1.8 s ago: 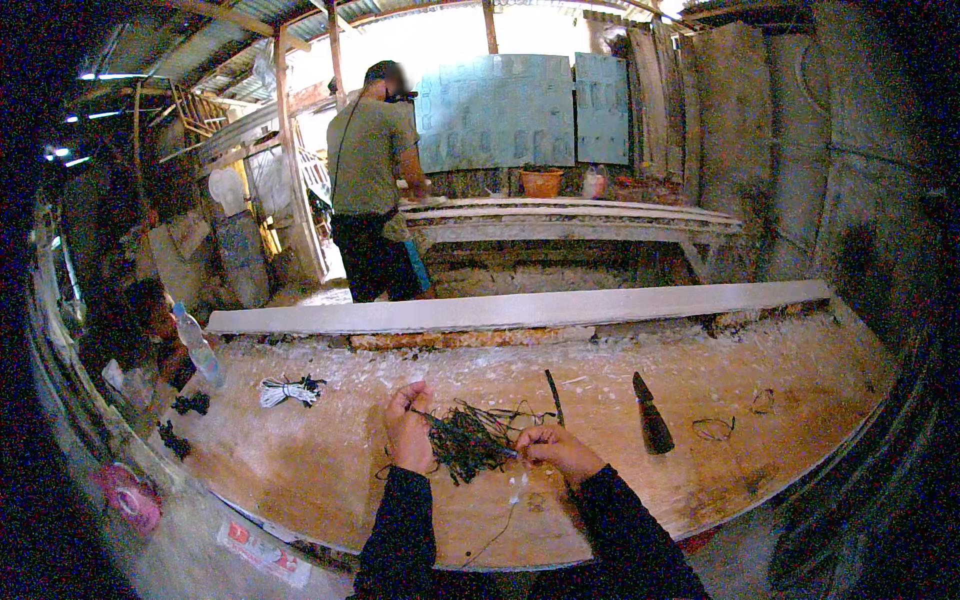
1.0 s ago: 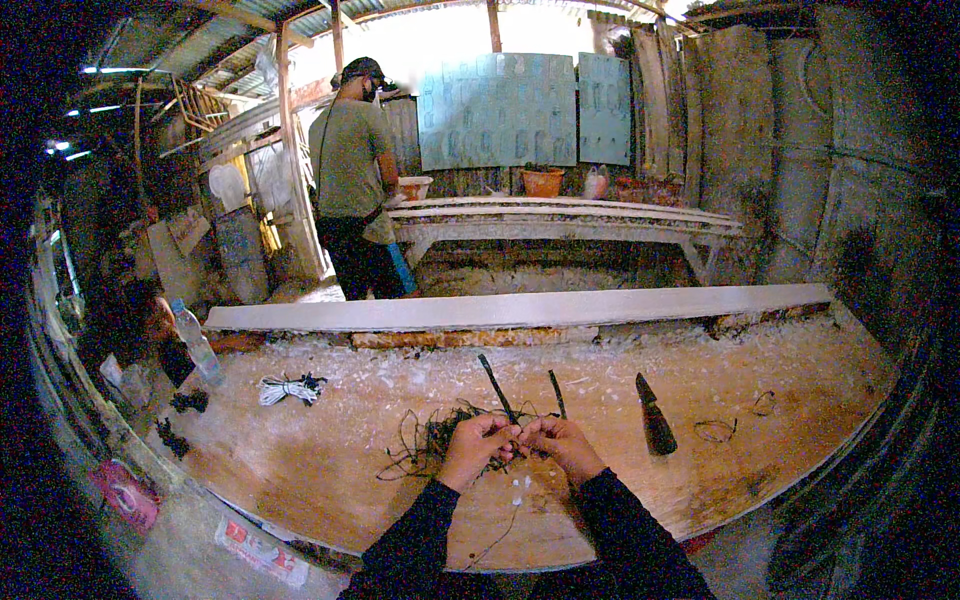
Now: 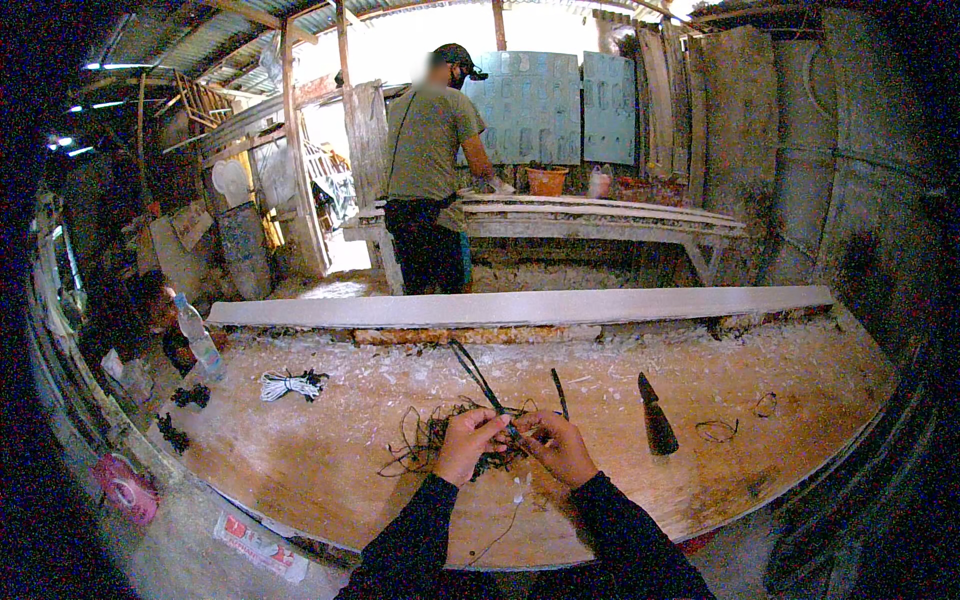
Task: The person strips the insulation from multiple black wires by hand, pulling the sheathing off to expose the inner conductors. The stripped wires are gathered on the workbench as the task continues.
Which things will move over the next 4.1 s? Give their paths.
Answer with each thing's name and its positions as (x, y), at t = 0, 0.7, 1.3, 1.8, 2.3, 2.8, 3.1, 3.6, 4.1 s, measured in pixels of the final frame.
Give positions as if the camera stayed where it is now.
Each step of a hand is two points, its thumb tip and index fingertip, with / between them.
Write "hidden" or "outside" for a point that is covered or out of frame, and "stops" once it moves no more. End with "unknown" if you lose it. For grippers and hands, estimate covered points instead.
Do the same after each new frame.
black insulated wire: (486, 387) (473, 406) (477, 398) (493, 403) (503, 418) (512, 399) (512, 391) (525, 394) (531, 417)
left hand: (505, 417)/(506, 425) (515, 426)/(513, 430) (517, 424)/(514, 430) (517, 426)/(512, 426) (520, 432)/(512, 428) (521, 435)/(510, 429) (519, 430)/(508, 424) stops

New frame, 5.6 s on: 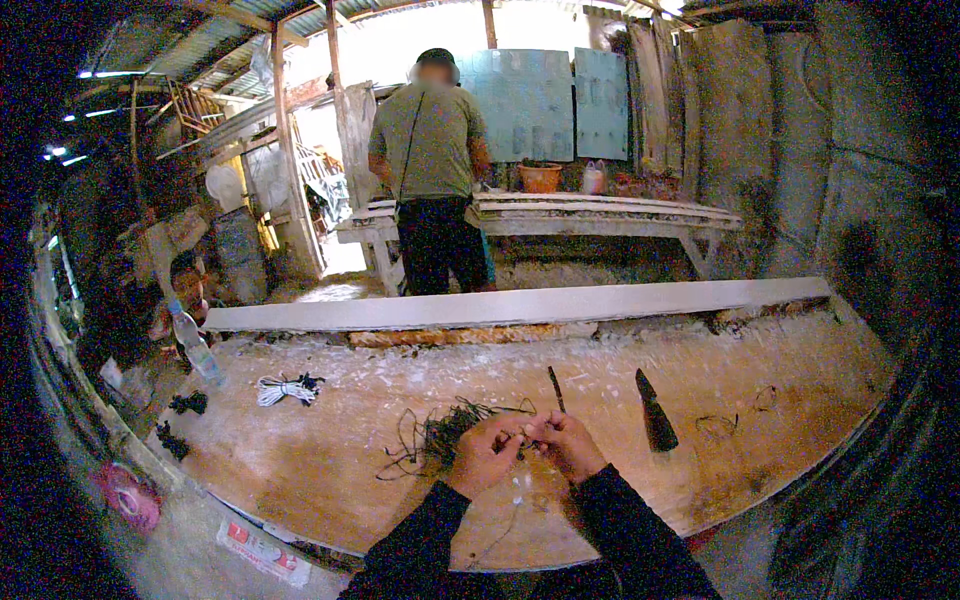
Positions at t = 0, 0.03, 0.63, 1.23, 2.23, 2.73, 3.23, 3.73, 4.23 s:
black insulated wire: (528, 439) (529, 440) (525, 419) (522, 421) (519, 426) (520, 433) (520, 436) (517, 438) (516, 449)
left hand: (518, 439)/(520, 421) (519, 440)/(520, 422) (516, 426)/(501, 394) (511, 422)/(499, 390) (516, 426)/(516, 415) (518, 430)/(517, 416) (519, 428)/(523, 420) (515, 428)/(518, 424) (505, 418)/(503, 418)

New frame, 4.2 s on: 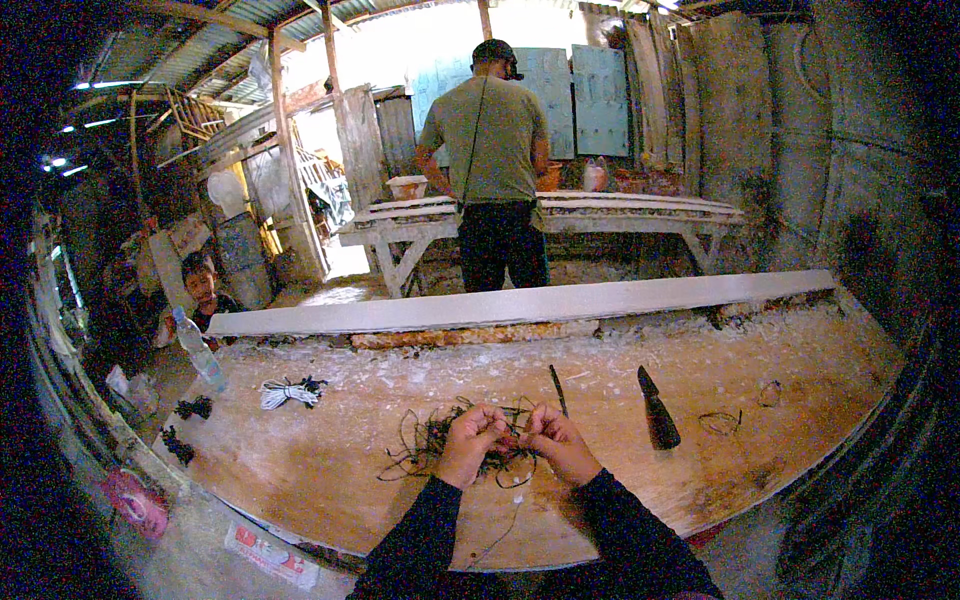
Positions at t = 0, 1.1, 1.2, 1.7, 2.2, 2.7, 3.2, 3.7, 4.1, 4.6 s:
black insulated wire: (516, 453) (529, 470) (529, 471) (522, 459) (518, 457) (497, 464) (495, 475) (504, 468) (531, 419) (528, 416)
left hand: (505, 422)/(503, 421) (506, 437)/(507, 434) (503, 437)/(505, 433) (503, 430)/(506, 423) (505, 427)/(507, 425) (514, 434)/(519, 439) (520, 432)/(520, 444) (524, 436)/(530, 434) (513, 434)/(516, 420) (513, 430)/(516, 422)
right hand: (524, 440)/(537, 433) (522, 449)/(532, 443) (522, 450)/(534, 443) (518, 439)/(522, 429) (520, 431)/(519, 428) (521, 435)/(515, 432) (526, 431)/(526, 431) (530, 423)/(531, 425) (554, 402)/(559, 397) (533, 423)/(533, 407)

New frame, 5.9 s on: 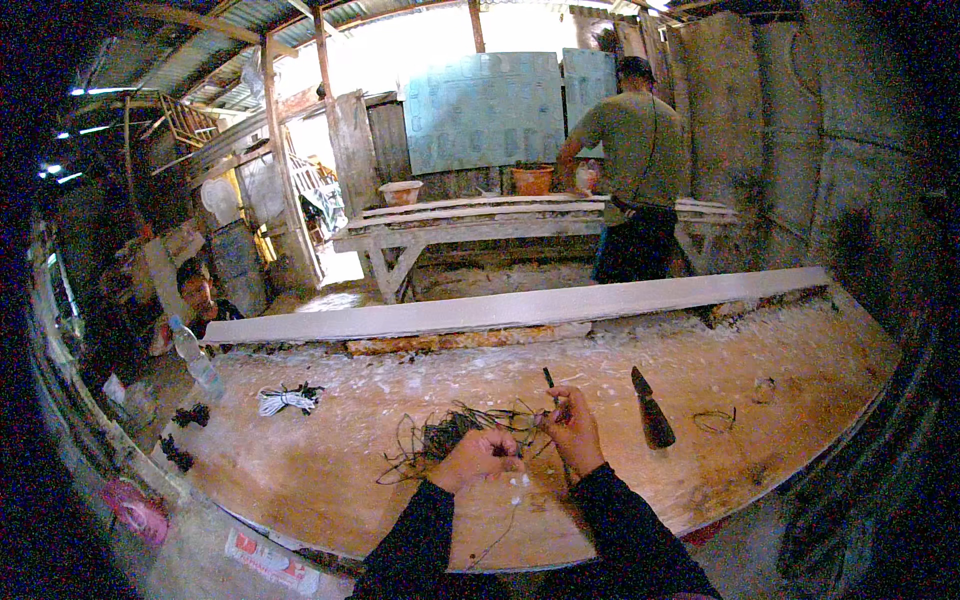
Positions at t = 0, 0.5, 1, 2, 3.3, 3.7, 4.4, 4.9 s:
black insulated wire: (534, 427) (520, 415) (473, 425) (550, 432) (514, 419) (545, 432) (474, 428) (496, 430)
left hand: (524, 464)/(512, 462) (490, 422)/(478, 430) (455, 406)/(452, 404) (525, 469)/(524, 466) (501, 431)/(496, 428) (528, 469)/(524, 467) (452, 405)/(445, 404) (480, 419)/(476, 414)
right hand: (538, 418)/(550, 392) (554, 408)/(557, 401) (509, 464)/(494, 459) (564, 404)/(561, 388) (525, 436)/(533, 435) (563, 399)/(564, 383) (507, 467)/(490, 466) (515, 453)/(517, 452)

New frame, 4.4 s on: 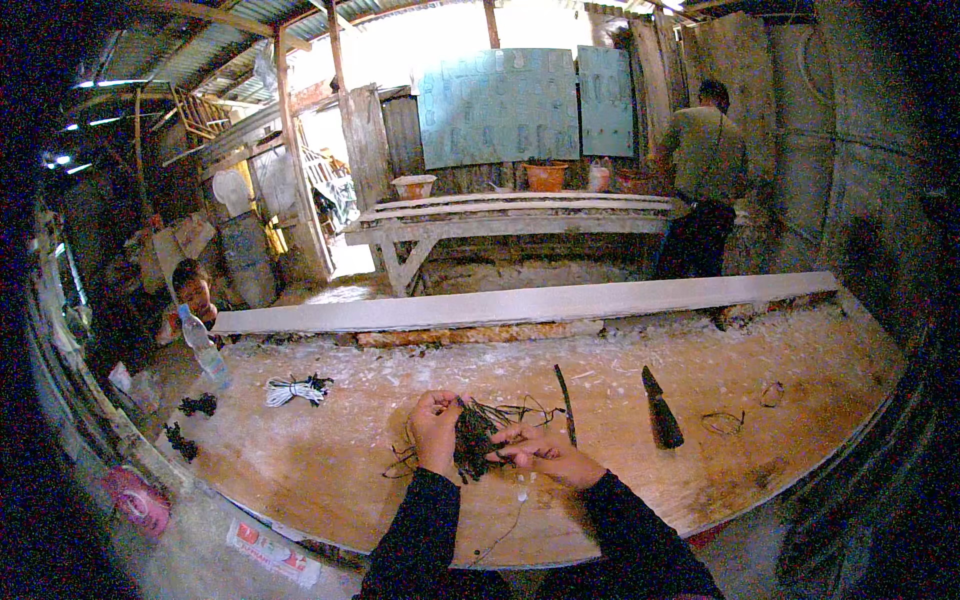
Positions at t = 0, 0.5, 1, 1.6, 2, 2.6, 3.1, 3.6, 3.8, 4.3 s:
black insulated wire: (483, 423) (505, 426) (562, 431) (505, 414) (485, 424) (537, 427) (549, 430) (553, 429) (528, 410) (488, 422)
left hand: (461, 400)/(454, 399) (489, 414)/(486, 409) (538, 473)/(538, 467) (476, 403)/(467, 402) (467, 401)/(464, 402) (526, 444)/(524, 439) (533, 463)/(526, 463) (545, 466)/(535, 464) (501, 420)/(491, 426) (461, 402)/(461, 400)
right hand: (515, 464)/(498, 461) (523, 450)/(525, 449) (572, 403)/(572, 386) (536, 430)/(530, 419) (511, 467)/(495, 462) (544, 422)/(546, 419) (562, 400)/(557, 388) (573, 397)/(569, 397) (562, 404)/(565, 405) (512, 461)/(503, 457)

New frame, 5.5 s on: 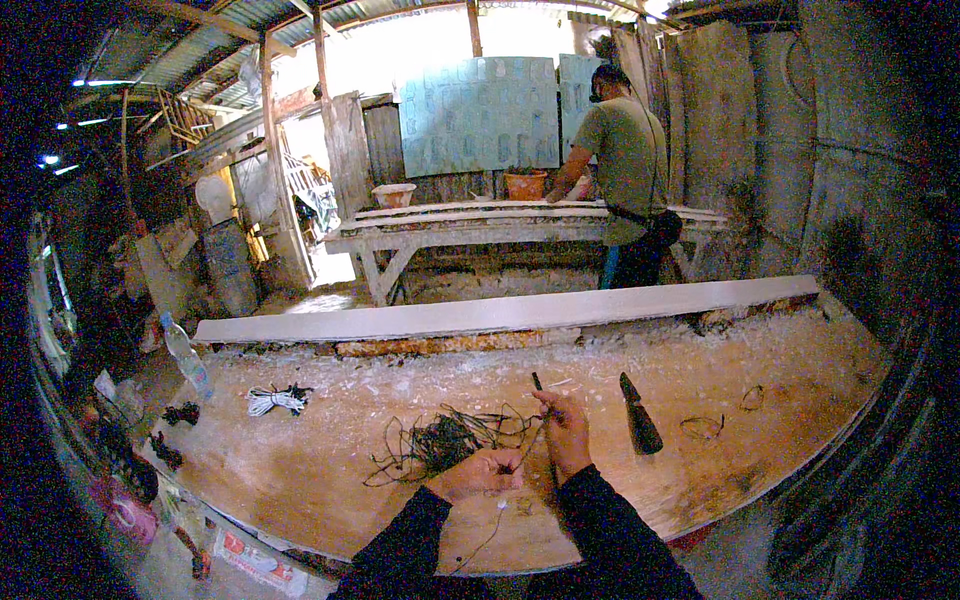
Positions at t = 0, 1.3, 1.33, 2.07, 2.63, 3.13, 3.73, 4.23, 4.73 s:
black insulated wire: (531, 441) (469, 438) (469, 435) (495, 420) (489, 414) (470, 424) (457, 439) (474, 426) (513, 427)
left hand: (521, 482)/(512, 487) (447, 416)/(444, 418) (447, 416)/(444, 417) (475, 423)/(471, 424) (456, 413)/(456, 414) (432, 405)/(432, 407) (425, 404)/(424, 408) (427, 405)/(424, 403) (419, 404)/(414, 394)
right hand: (540, 407)/(539, 394) (481, 484)/(480, 485) (482, 482)/(480, 483) (511, 441)/(516, 438) (528, 416)/(523, 421) (504, 435)/(506, 443) (478, 465)/(484, 471) (506, 443)/(510, 442) (548, 439)/(549, 427)

